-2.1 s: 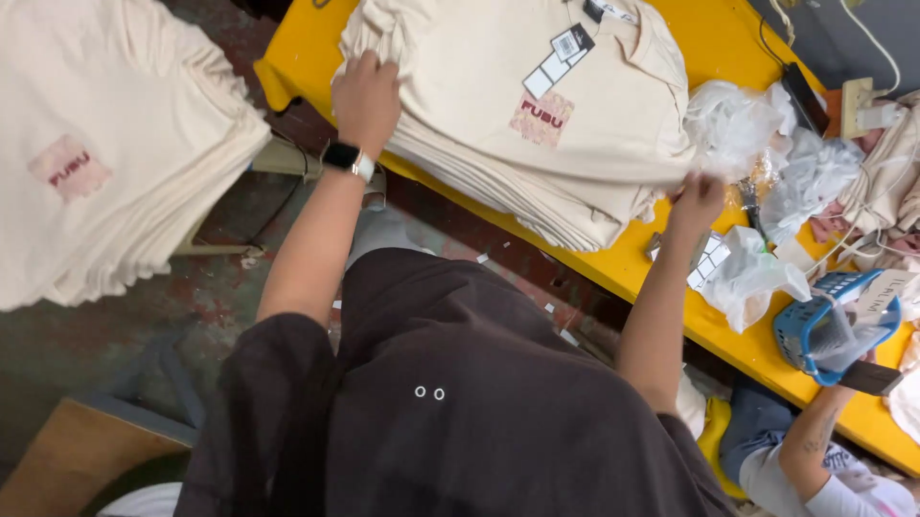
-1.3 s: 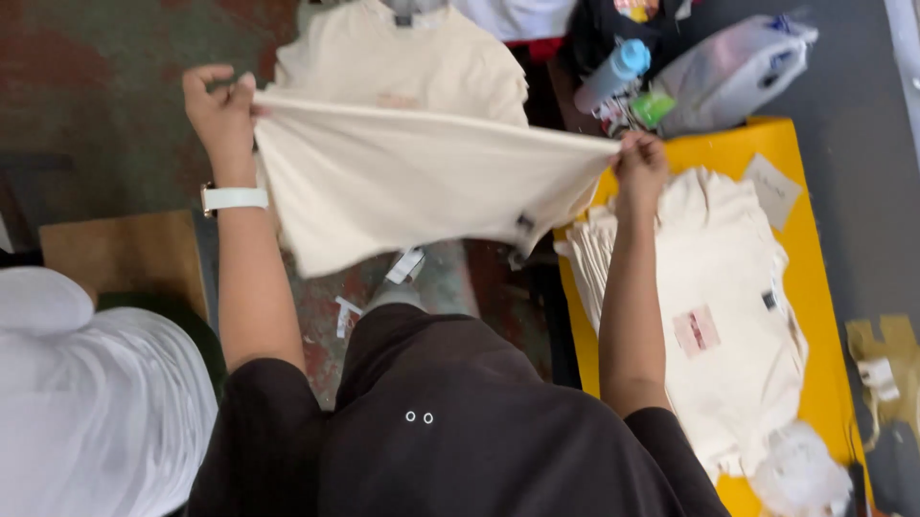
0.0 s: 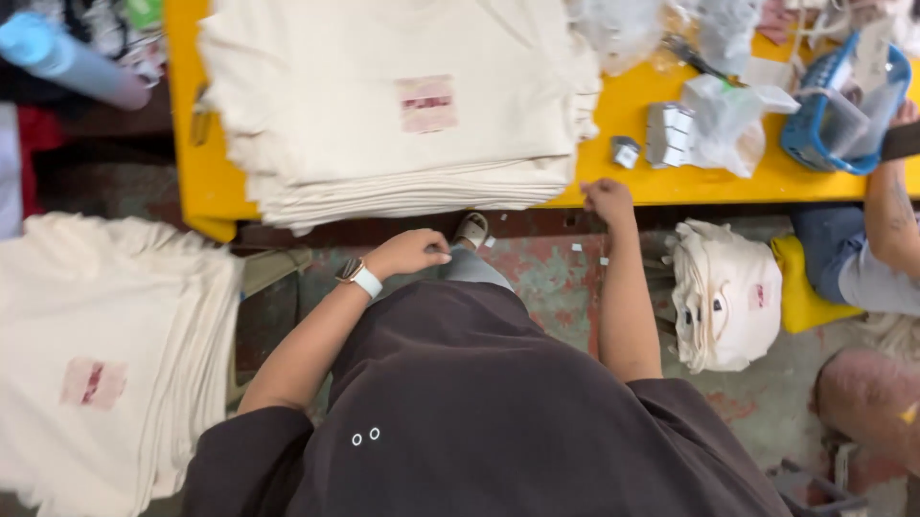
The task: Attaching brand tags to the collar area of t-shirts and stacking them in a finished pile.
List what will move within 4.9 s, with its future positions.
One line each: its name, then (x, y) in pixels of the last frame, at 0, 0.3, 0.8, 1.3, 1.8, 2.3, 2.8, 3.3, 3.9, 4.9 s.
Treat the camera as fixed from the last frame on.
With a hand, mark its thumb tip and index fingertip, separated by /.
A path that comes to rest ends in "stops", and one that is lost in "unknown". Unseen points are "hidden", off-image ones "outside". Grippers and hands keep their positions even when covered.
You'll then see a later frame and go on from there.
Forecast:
small black barcode tag: hidden (620, 147) (636, 159) (654, 151) (667, 130) (659, 89) (659, 85) (528, 97) (435, 82) outside
long white hang tag: (676, 136) (676, 136) (676, 136) (676, 136) (684, 140) (646, 113) (648, 107) (560, 108) (432, 111) (407, 17)
thin tag string: hidden hidden hidden hidden hidden hidden hidden (563, 63) (480, 19) outside
left hand: (451, 258)/(448, 256) (590, 211)/(583, 210) (635, 152)/(627, 160) (651, 150)/(645, 147) (668, 124)/(659, 124) (658, 85)/(656, 81) (659, 82)/(655, 65) (515, 93)/(524, 93) (426, 82)/(424, 69) (397, 4)/outside
right hand: (584, 184)/(584, 191) (621, 153)/(633, 159) (646, 163)/(647, 166) (665, 152)/(665, 154) (700, 117)/(705, 116) (706, 71)/(708, 61) (775, 19)/(776, 20) (609, 56)/(604, 50) outside outside

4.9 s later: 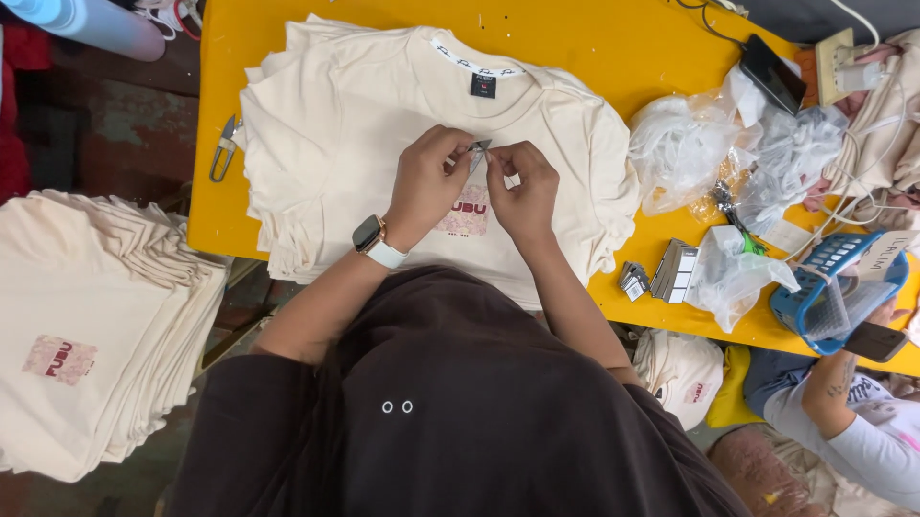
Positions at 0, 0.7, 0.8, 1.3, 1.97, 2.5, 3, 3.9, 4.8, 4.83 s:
small black barcode tag: (476, 152) (487, 161) (489, 162) (496, 167) (490, 164) (490, 164) hidden hidden (471, 122) (470, 122)
long white hang tag: (473, 167) (415, 159) (425, 155) (476, 193) (460, 187) (460, 187) hidden hidden (463, 153) (462, 153)
thin tag string: (487, 154) (499, 136) (500, 134) (507, 124) (507, 95) (511, 111) (513, 136) hidden (468, 78) (468, 78)
left hand: (468, 154)/(472, 143) (486, 164)/(489, 165) (497, 169)/(499, 174) (490, 159)/(495, 141) (478, 84)/(474, 94) (479, 83)/(475, 94) (496, 189)/(505, 189) (502, 169)/(509, 172) (469, 88)/(471, 88) (468, 88)/(470, 88)
right hand: (491, 155)/(490, 157) (494, 160)/(485, 153) (498, 163)/(490, 160) (528, 87)/(525, 90) (519, 93)/(515, 93) (510, 100)/(502, 90) (496, 104)/(496, 71) (480, 83)/(480, 87) (483, 71)/(481, 73) (483, 71)/(480, 73)

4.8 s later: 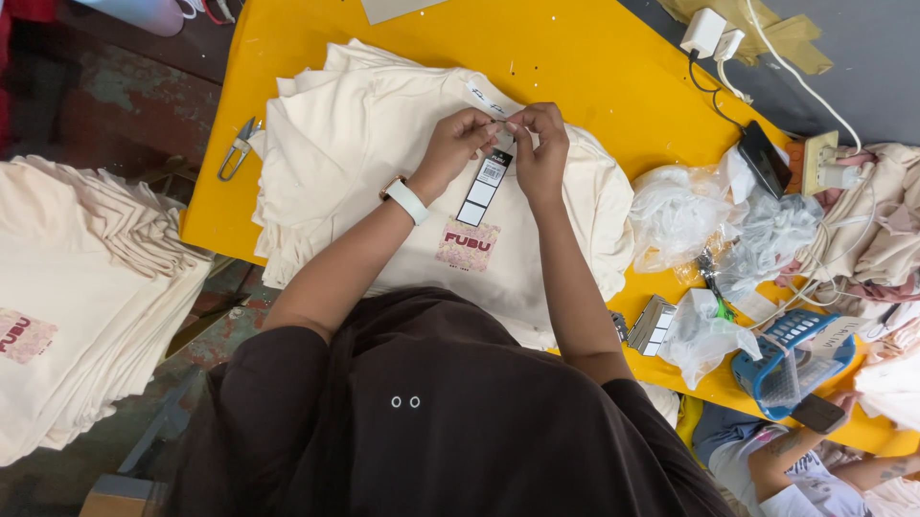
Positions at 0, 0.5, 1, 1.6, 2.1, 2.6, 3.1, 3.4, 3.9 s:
cream FUBU t-shirt: (463, 204) (463, 204) (463, 204) (457, 190) (308, 381) outside (9, 296) stops
small black barcode tag: (494, 167) (493, 169) (480, 191) (454, 211) hidden hidden hidden hidden hidden
long white hang tag: (482, 194) (479, 195) (466, 216) (443, 234) hidden hidden hidden hidden hidden
thin tag string: (500, 126) (500, 132) (473, 151) hidden hidden hidden hidden hidden hidden
left hand: (494, 129)/(496, 130) (492, 128)/(495, 137) (371, 175)/(363, 177) (295, 242)/(281, 210) outside outside (52, 452)/(37, 443) (220, 347)/(225, 343) (475, 366)/(477, 365)
right hand: (513, 120)/(510, 121) (506, 123)/(504, 129) (603, 271)/(608, 288) (618, 266)/(623, 252) (417, 321)/(412, 312) outside (261, 283)/(262, 263) (408, 350)/(403, 334) (604, 335)/(606, 342)

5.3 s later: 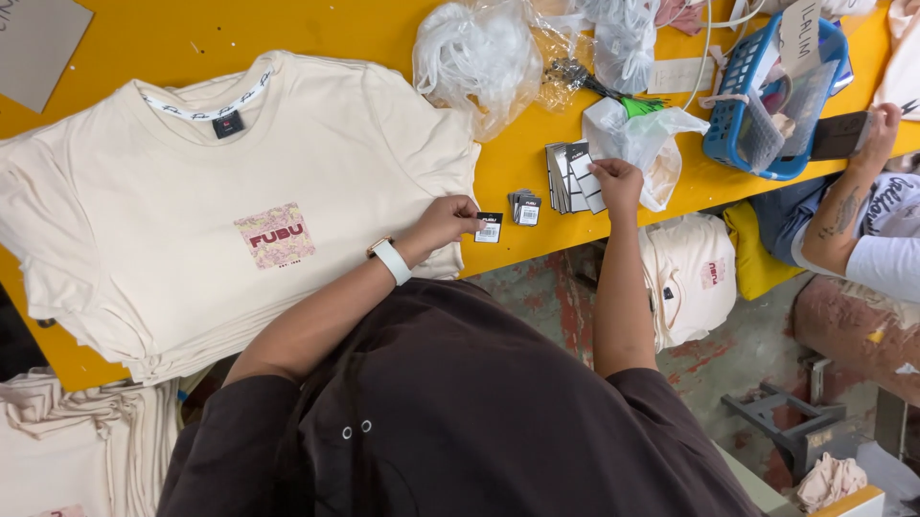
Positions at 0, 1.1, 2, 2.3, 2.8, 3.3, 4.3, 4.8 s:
small black barcode tag: (489, 227) (459, 173) (333, 227) (318, 265) (221, 267) (163, 244) (91, 220) (124, 209)
long white hang tag: (588, 182) (456, 203) (333, 246) (323, 278) (177, 293) (207, 262) (169, 238) (200, 237)
thin tag string: hidden hidden hidden hidden (283, 247) (245, 175) (150, 198) (161, 191)
left hand: (480, 225)/(479, 220) (453, 181)/(447, 162) (335, 221)/(326, 203) (326, 256)/(321, 235) (231, 265)/(250, 260) (194, 235)/(190, 210) (151, 206)/(137, 205) (175, 201)/(164, 200)
right hand: (590, 164)/(593, 163) (615, 69)/(616, 62) (619, 61)/(626, 43) (596, 90)/(611, 63) (314, 247)/(306, 242) (280, 113)/(277, 99) (151, 192)/(146, 203) (172, 187)/(163, 196)

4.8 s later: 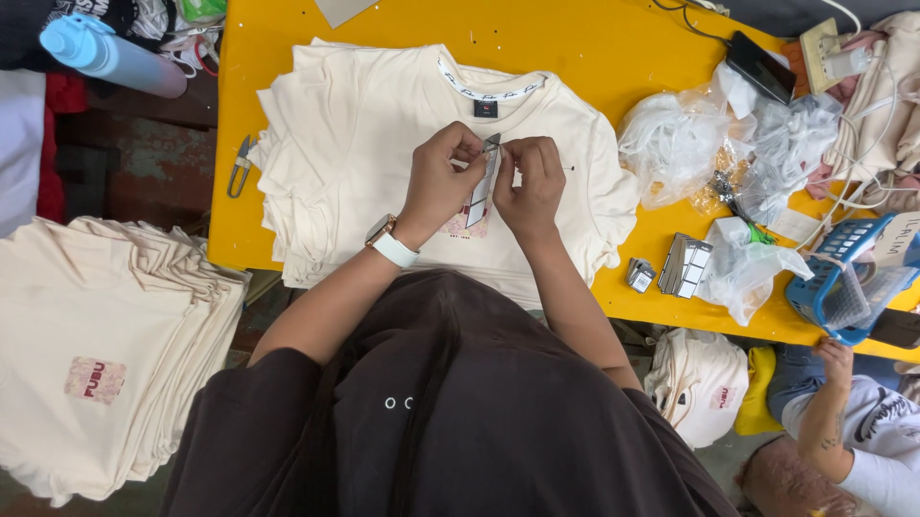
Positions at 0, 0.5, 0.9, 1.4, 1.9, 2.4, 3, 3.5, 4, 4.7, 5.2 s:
small black barcode tag: (490, 149) (490, 164) (490, 173) (489, 169) (489, 169) (502, 163) (467, 140) (463, 132) (463, 133) (459, 147) (463, 154)
long white hang tag: (480, 190) (474, 194) (470, 197) (461, 186) (461, 186) (456, 189) (458, 172) (456, 161) (455, 159) (448, 172) (446, 181)
thin tag string: (503, 146) (506, 140) (507, 137) (510, 116) (506, 130) (509, 138) (463, 101) (461, 96) (462, 98) (455, 122) (451, 121)
left hand: (485, 155)/(480, 151) (482, 172)/(490, 173) (482, 167)/(485, 152) (483, 108)/(479, 117) (480, 106)/(475, 116) (509, 193)/(509, 196) (467, 123)/(465, 125) (458, 110)/(460, 110) (460, 108)/(459, 108) (458, 123)/(460, 130) (427, 151)/(426, 147)
right hand: (511, 147)/(505, 151) (494, 168)/(487, 154) (532, 101)/(535, 100) (518, 114)/(514, 95) (502, 121)/(500, 87) (492, 117)/(511, 80) (459, 89)/(459, 87) (471, 95)/(467, 99) (471, 97)/(468, 102) (466, 117)/(463, 124) (591, 172)/(607, 159)

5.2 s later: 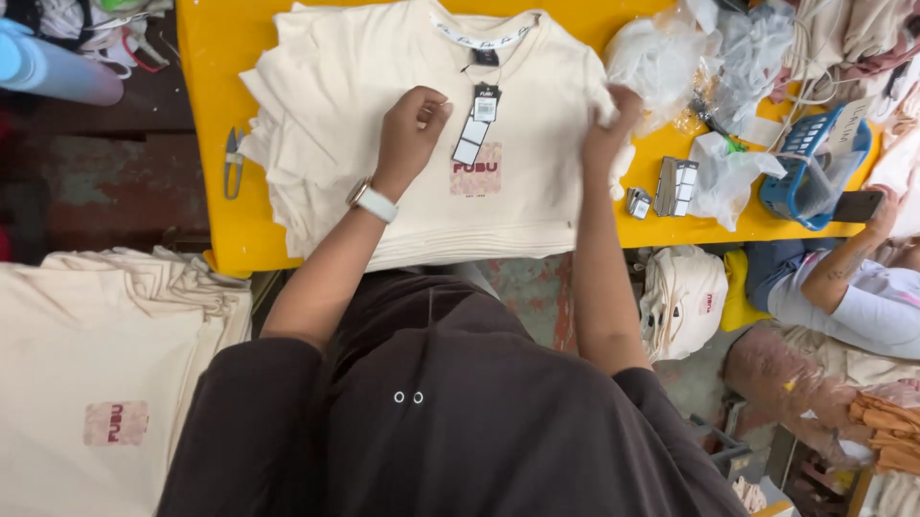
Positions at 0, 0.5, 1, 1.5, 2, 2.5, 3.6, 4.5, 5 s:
cream FUBU t-shirt: (460, 136) (462, 131) (433, 224) (262, 439) outside (84, 380) stops
small black barcode tag: (486, 103) (495, 125) (510, 246) hidden hidden hidden hidden hidden hidden
long white hang tag: (471, 135) (479, 154) (528, 243) hidden hidden hidden hidden hidden hidden
small black barcode tag: hidden hidden hidden hidden hidden hidden (636, 212) (662, 197) (673, 165)
long white hang tag: hidden hidden hidden hidden hidden hidden (681, 193) (706, 198) (666, 186)
left hand: (448, 106)/(445, 103) (373, 224)/(337, 225) (241, 423)/(233, 412) outside outside (265, 444)/(258, 444) (622, 249)/(612, 250) (663, 199)/(654, 195) (672, 167)/(671, 138)
right hand: (600, 103)/(614, 88) (604, 190)/(607, 202) (684, 199)/(682, 187) (280, 330)/(260, 318) outside (352, 291)/(354, 276) (644, 216)/(645, 225) (707, 187)/(710, 184) (735, 113)/(737, 109)

